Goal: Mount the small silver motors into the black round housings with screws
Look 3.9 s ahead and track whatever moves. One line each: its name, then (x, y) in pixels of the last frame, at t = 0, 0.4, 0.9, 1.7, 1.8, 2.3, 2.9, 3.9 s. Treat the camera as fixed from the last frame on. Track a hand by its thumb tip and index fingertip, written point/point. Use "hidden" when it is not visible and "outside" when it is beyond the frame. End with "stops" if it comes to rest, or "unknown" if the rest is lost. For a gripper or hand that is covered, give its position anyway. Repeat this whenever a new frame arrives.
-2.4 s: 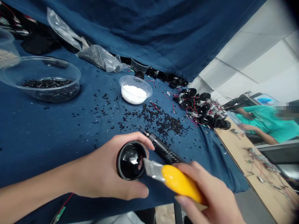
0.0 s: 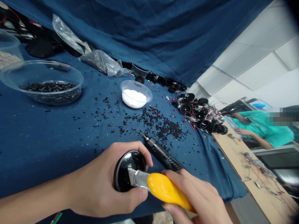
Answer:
black round housing: (130, 171) (131, 172) (131, 172) (129, 168) (128, 167) (128, 161) (132, 161) (131, 166)
yellow utility knife: (167, 190) (168, 191) (167, 191) (162, 190) (161, 189) (157, 186) (161, 186) (161, 189)
left hand: (145, 191)/(149, 171) (142, 197)/(150, 170) (144, 194)/(150, 168) (145, 188)/(146, 167) (146, 186)/(146, 165) (147, 175)/(147, 153) (155, 192)/(147, 155) (156, 182)/(150, 157)
right hand: (169, 207)/(166, 178) (172, 210)/(169, 181) (172, 209)/(171, 180) (164, 208)/(159, 176) (162, 205)/(157, 174) (160, 200)/(157, 171) (162, 197)/(157, 172) (163, 201)/(159, 172)

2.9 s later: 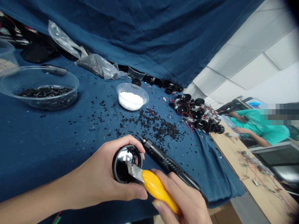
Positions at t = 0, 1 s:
left hand: (150, 194)/(143, 158) (151, 185)/(146, 159)

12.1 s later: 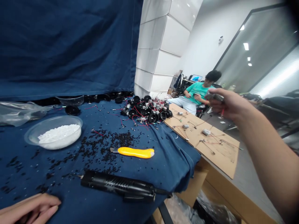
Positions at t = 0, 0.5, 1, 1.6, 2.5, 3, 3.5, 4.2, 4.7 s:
small silver motor with wires: (218, 98) (165, 133) (162, 136) stops
small silver motor with wires: hidden hidden (176, 120) outside outside (115, 208) (139, 184) outside outside
right hand: (212, 89)/(214, 93) (162, 134)/(167, 133) (174, 115)/(167, 113) outside/(72, 219) outside unknown

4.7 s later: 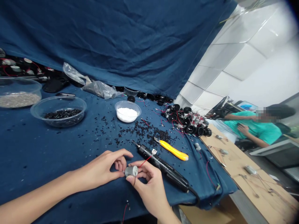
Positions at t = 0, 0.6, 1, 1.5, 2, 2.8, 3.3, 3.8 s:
right hand: (126, 178)/(127, 167) (125, 179)/(127, 167) (128, 178)/(130, 165) (126, 178)/(125, 173) (127, 170)/(129, 176) (132, 176)/(134, 180) (131, 179)/(132, 182) (126, 171)/(129, 174)

